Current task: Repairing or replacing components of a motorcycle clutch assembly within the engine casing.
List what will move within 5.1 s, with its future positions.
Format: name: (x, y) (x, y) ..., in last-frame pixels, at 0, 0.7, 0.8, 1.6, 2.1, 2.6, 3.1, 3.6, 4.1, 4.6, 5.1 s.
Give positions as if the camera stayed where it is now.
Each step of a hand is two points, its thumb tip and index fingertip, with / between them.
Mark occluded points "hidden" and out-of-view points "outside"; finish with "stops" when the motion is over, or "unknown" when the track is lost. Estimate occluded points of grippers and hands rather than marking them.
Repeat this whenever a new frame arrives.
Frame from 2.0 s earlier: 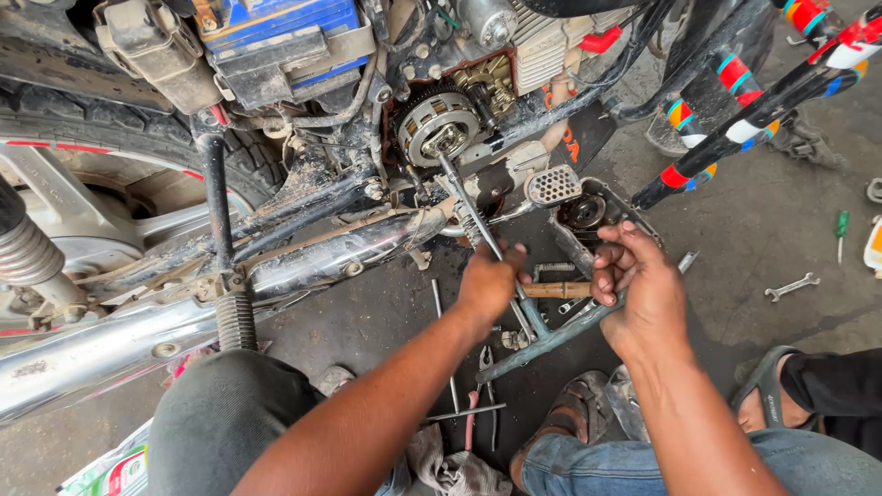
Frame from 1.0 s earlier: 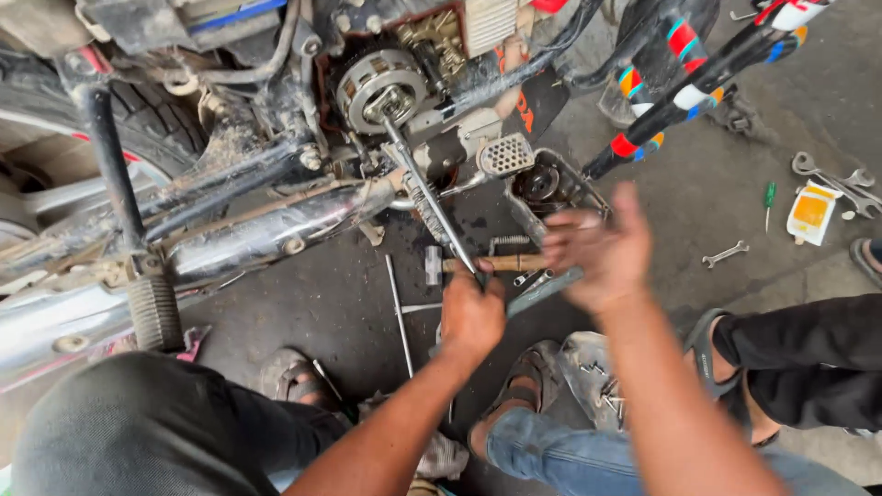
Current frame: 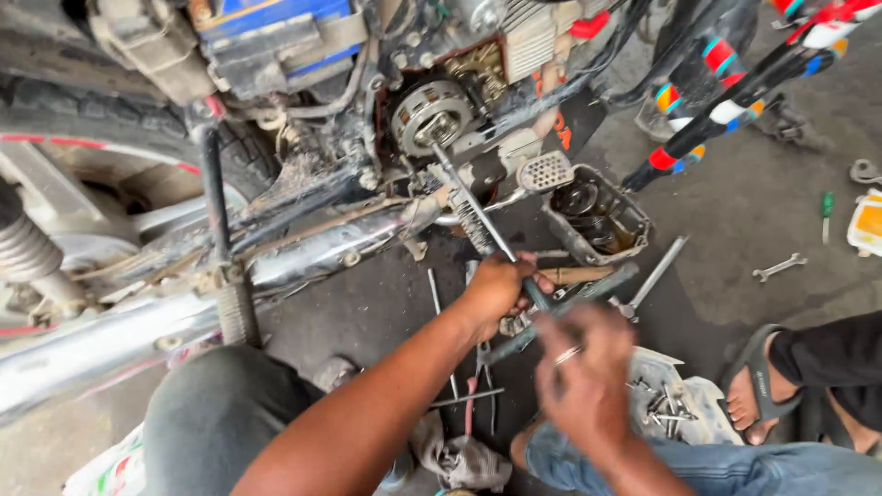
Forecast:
T-handle socket wrench with blue-green handle: (517, 265) (509, 264) (511, 259) (502, 261) (505, 261) (506, 273) (502, 272) (500, 277) (511, 265) stops
left hand: (533, 265)/(537, 261) (516, 256)/(521, 248) (512, 255)/(518, 248) (516, 248)/(519, 239) (517, 250)/(522, 243) (515, 252)/(519, 248) (508, 249)/(514, 249) (526, 294)/(514, 284) (540, 279)/(541, 275) (532, 266)/(539, 267) (521, 254)/(526, 250)
right hand: (529, 366)/(527, 332) (530, 378)/(528, 365) (550, 359)/(581, 311) (594, 330)/(598, 301) (514, 339)/(550, 272) (635, 236)/(631, 234) (623, 231)/(615, 233) (658, 207)/(604, 235) (652, 281)/(618, 311) (588, 318)/(617, 284) (519, 399)/(501, 373)

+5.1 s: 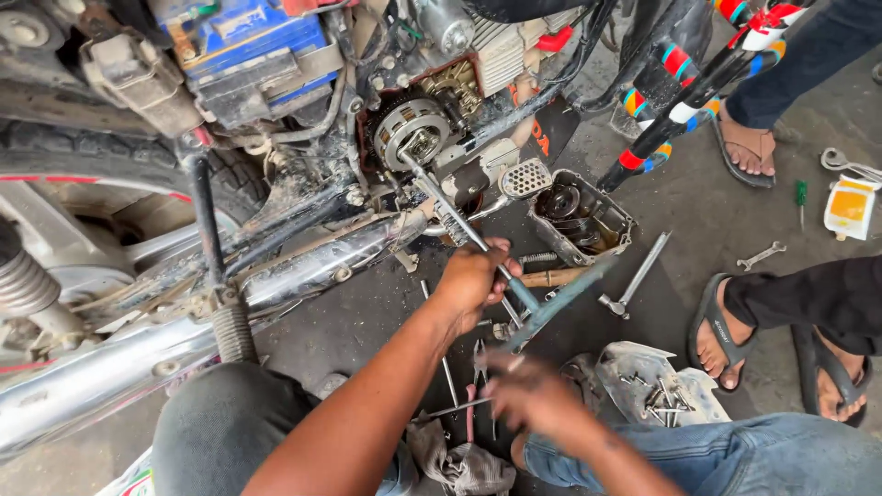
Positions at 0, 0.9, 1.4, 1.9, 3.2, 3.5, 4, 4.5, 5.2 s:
T-handle socket wrench with blue-green handle: (496, 263) (481, 259) (500, 255) (515, 243) (514, 246) (519, 245) (502, 263) (528, 239) (529, 236)
left hand: (499, 249)/(504, 245) (477, 234)/(479, 227) (493, 225)/(498, 218) (510, 209)/(512, 206) (515, 213)/(517, 220) (543, 247)/(548, 255) (538, 276)/(544, 274) (548, 244)/(550, 243) (541, 235)/(544, 231)
right hand: (504, 389)/(488, 366) (520, 378)/(516, 360) (610, 304)/(632, 275) (586, 251)/(592, 228) (608, 213)/(601, 209) (611, 200)/(583, 225) (632, 228)/(608, 230) (555, 311)/(567, 288) (596, 303)/(617, 272)

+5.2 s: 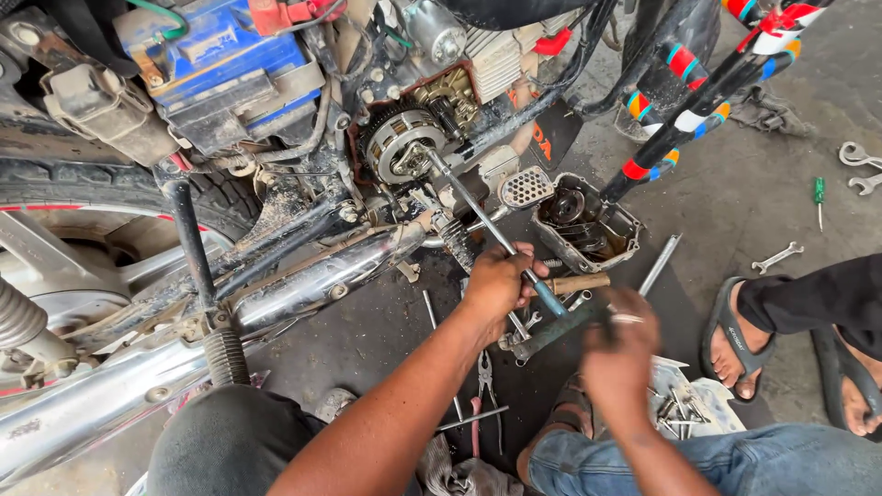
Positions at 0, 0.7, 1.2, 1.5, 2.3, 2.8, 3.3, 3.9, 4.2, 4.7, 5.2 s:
T-handle socket wrench with blue-green handle: (515, 256) (516, 263) (516, 262) (515, 262) (511, 265) (510, 264) (509, 276) (476, 282) (474, 280) (478, 270) (472, 283)
left hand: (528, 256)/(532, 250) (529, 255)/(529, 248) (529, 256)/(531, 249) (525, 253)/(530, 247) (516, 252)/(522, 246) (512, 247)/(515, 239) (509, 256)/(511, 247) (482, 265)/(488, 258) (479, 261)/(484, 257) (497, 274)/(497, 261) (484, 275)/(470, 260)
right hand: (586, 325)/(607, 292) (546, 343)/(556, 311) (548, 349)/(557, 308) (614, 325)/(629, 287) (559, 401)/(554, 395) (554, 388)/(574, 337) (533, 417)/(531, 411) (552, 355)/(549, 369) (549, 351)/(544, 358) (494, 434)/(491, 395) (495, 443)/(494, 432)

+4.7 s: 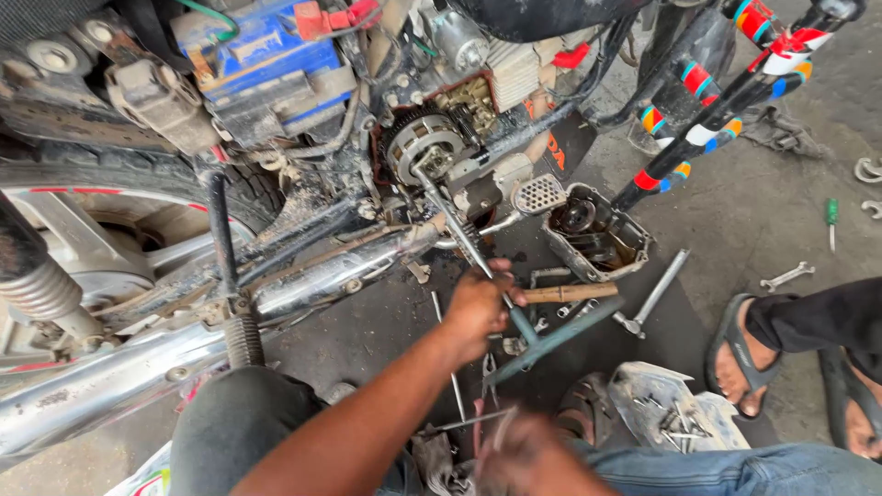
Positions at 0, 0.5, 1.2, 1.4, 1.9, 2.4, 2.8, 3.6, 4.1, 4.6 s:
T-handle socket wrench with blue-green handle: (489, 274) (483, 286) (508, 278) (508, 273) (512, 273) (519, 276) (512, 278) (493, 282) (496, 288) (502, 285)
left hand: (507, 279)/(508, 267) (496, 278)/(481, 265) (514, 263)/(521, 261) (514, 261)/(522, 258) (515, 256)/(522, 255) (519, 252)/(520, 250) (511, 255)/(514, 252) (492, 263)/(502, 261) (514, 291)/(518, 285) (515, 272)/(518, 272)
right hand: (500, 431)/(499, 393) (500, 441)/(499, 431) (572, 359)/(547, 379) (572, 356)/(544, 392) (571, 352)/(548, 365) (512, 469)/(495, 458) (516, 422)/(511, 421) (554, 354)/(515, 383) (550, 341)/(543, 355) (509, 411)/(505, 387)

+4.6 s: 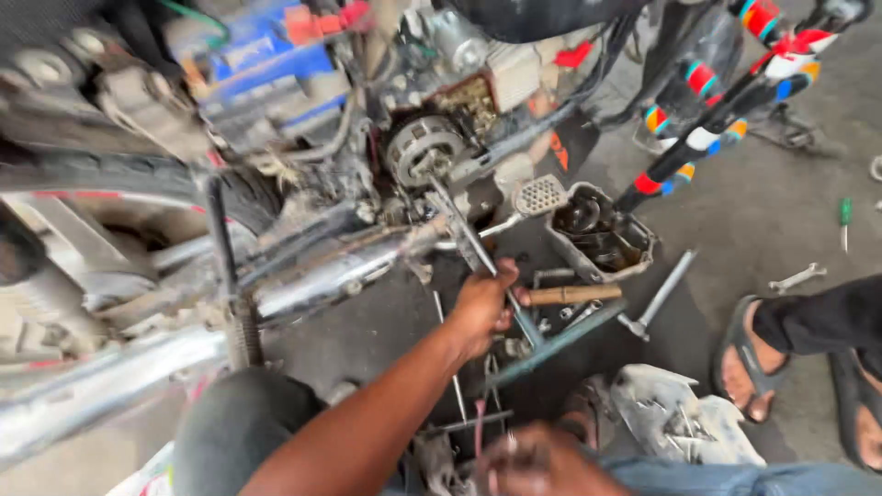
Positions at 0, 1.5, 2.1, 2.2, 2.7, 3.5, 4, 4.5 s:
left hand: (512, 268)/(515, 268) (509, 274)/(511, 261) (507, 265)/(510, 252) (506, 264)/(510, 253) (505, 256)/(508, 248) (496, 239)/(496, 231) stops
right hand: (504, 409)/(501, 384) (584, 345)/(568, 361) (566, 347)/(538, 374) (562, 346)/(539, 371) (574, 333)/(565, 337) (472, 467)/(468, 453) (562, 368)/(554, 370) (525, 429)/(520, 429)

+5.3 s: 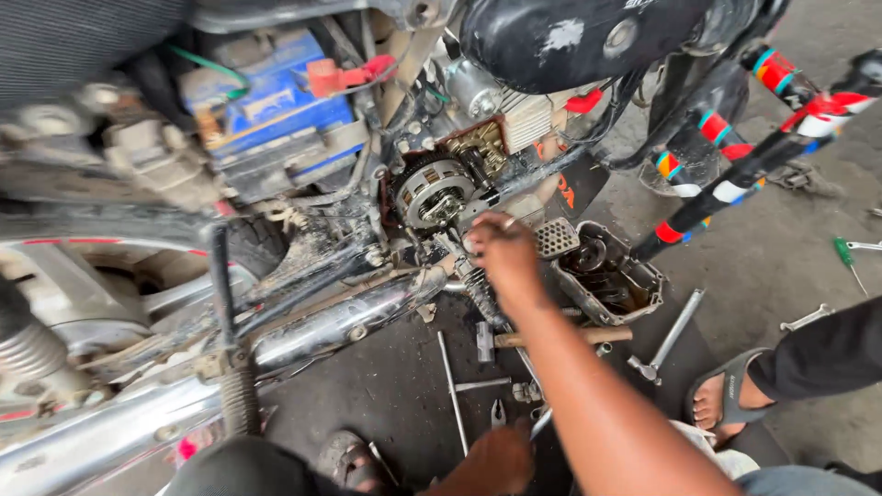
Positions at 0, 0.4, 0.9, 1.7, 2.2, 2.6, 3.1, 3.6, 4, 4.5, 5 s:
T-handle socket wrench with blue-green handle: (540, 424) (494, 417) (464, 414) stops
left hand: (529, 445)/(518, 431) (489, 421)/(481, 405) (426, 225)/(430, 227) (414, 220)/(422, 227) (412, 226)/(432, 233) (415, 224)/(431, 233) (420, 226)/(428, 233) (415, 230)/(428, 237) (415, 229)/(429, 234) (422, 225)/(426, 230) (418, 221)/(427, 232)
right hand: (479, 232)/(476, 226) (447, 201)/(437, 212) (447, 197)/(440, 208) (441, 203)/(435, 217) (442, 204)/(437, 216) (438, 207)/(436, 214) (440, 212)/(432, 223) (437, 214)/(437, 218) (434, 220)/(437, 217) (446, 218)/(449, 217) (447, 211)/(447, 216)

